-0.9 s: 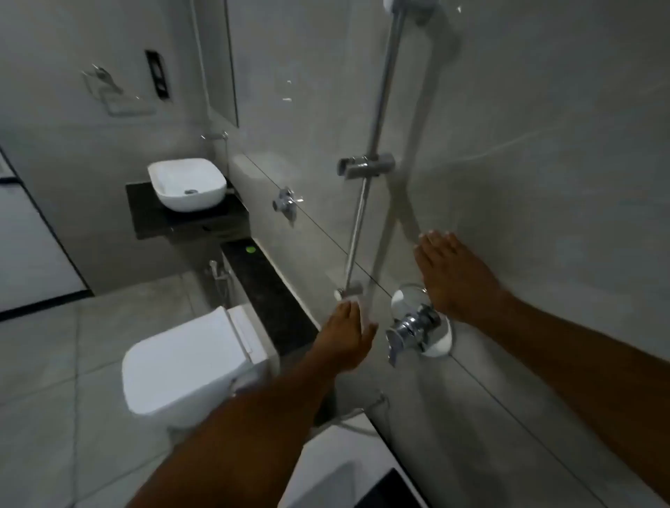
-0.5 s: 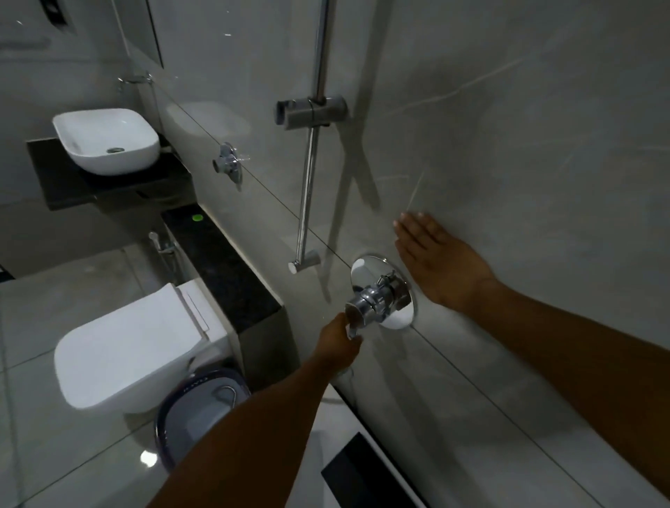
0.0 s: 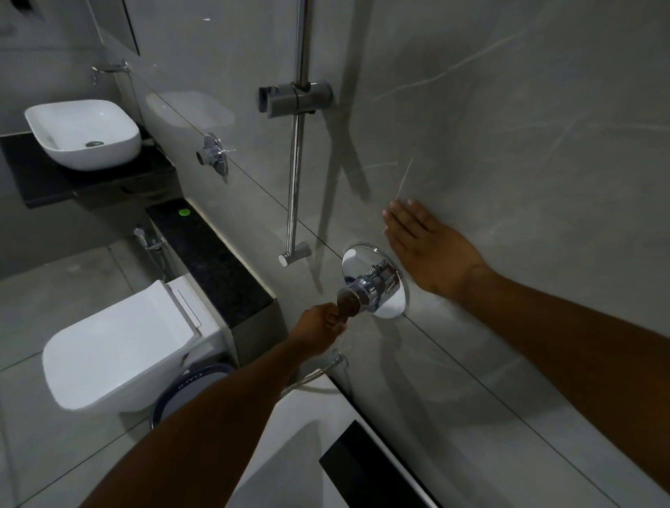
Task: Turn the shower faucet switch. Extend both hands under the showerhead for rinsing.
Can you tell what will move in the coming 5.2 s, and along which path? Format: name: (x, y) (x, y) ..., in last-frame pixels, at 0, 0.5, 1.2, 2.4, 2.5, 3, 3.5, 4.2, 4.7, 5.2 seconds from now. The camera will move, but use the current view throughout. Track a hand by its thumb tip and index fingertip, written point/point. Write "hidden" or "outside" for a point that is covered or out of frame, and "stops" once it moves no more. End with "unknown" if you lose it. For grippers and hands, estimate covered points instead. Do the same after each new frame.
chrome shower faucet handle: (352, 301) (354, 288) (373, 290) (353, 306) hidden hidden hidden hidden hidden hidden
left hand: (345, 324)/(343, 324) (359, 294)/(350, 274) (368, 288)/(379, 279) outside unknown
right hand: (401, 250)/(385, 217) (401, 253)/(384, 218) (401, 250)/(385, 218) outside unknown

